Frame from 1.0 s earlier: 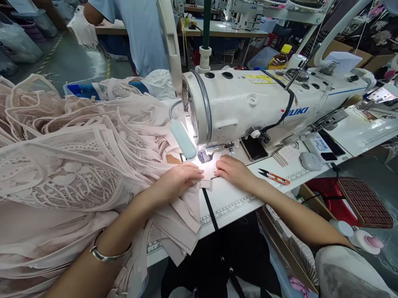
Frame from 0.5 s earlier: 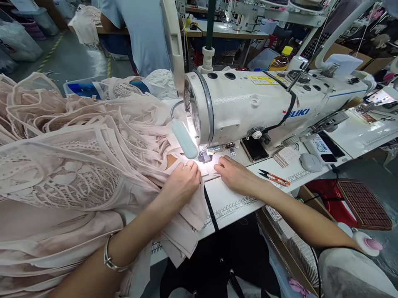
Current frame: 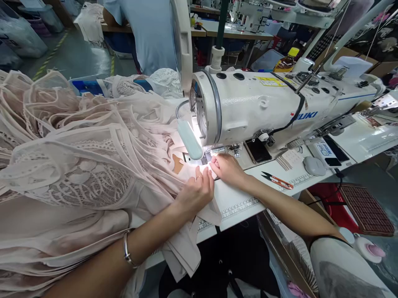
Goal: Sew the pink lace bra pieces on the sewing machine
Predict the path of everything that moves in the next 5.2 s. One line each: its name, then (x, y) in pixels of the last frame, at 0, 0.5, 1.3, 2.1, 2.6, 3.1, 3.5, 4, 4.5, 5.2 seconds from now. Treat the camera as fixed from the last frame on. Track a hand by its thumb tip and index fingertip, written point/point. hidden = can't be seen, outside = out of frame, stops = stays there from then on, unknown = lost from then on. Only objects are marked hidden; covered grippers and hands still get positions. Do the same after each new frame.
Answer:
left hand: (204, 178)/(209, 170) (199, 177)/(210, 170) (206, 174)/(208, 174) (205, 174)/(212, 166) (205, 172)/(210, 163) (204, 172)/(210, 162) (195, 164)/(197, 166) (195, 167)/(204, 165) (201, 169)/(202, 173) (196, 170)/(202, 169)
right hand: (212, 163)/(213, 167) (212, 161)/(211, 166) (213, 166)/(205, 166) (216, 162)/(205, 160) (215, 161)/(205, 162) (217, 162)/(205, 160) (220, 167)/(206, 166) (221, 163)/(207, 161) (219, 164)/(209, 168) (218, 168)/(208, 172)

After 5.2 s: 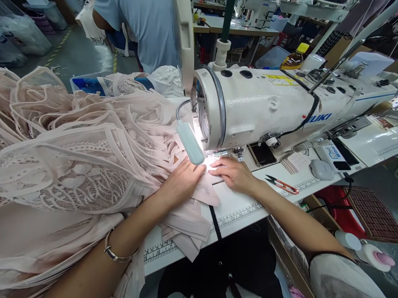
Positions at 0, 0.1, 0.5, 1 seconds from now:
right hand: (220, 170)/(209, 174) (220, 170)/(209, 174) (219, 170)/(207, 171) (221, 169)/(206, 165)

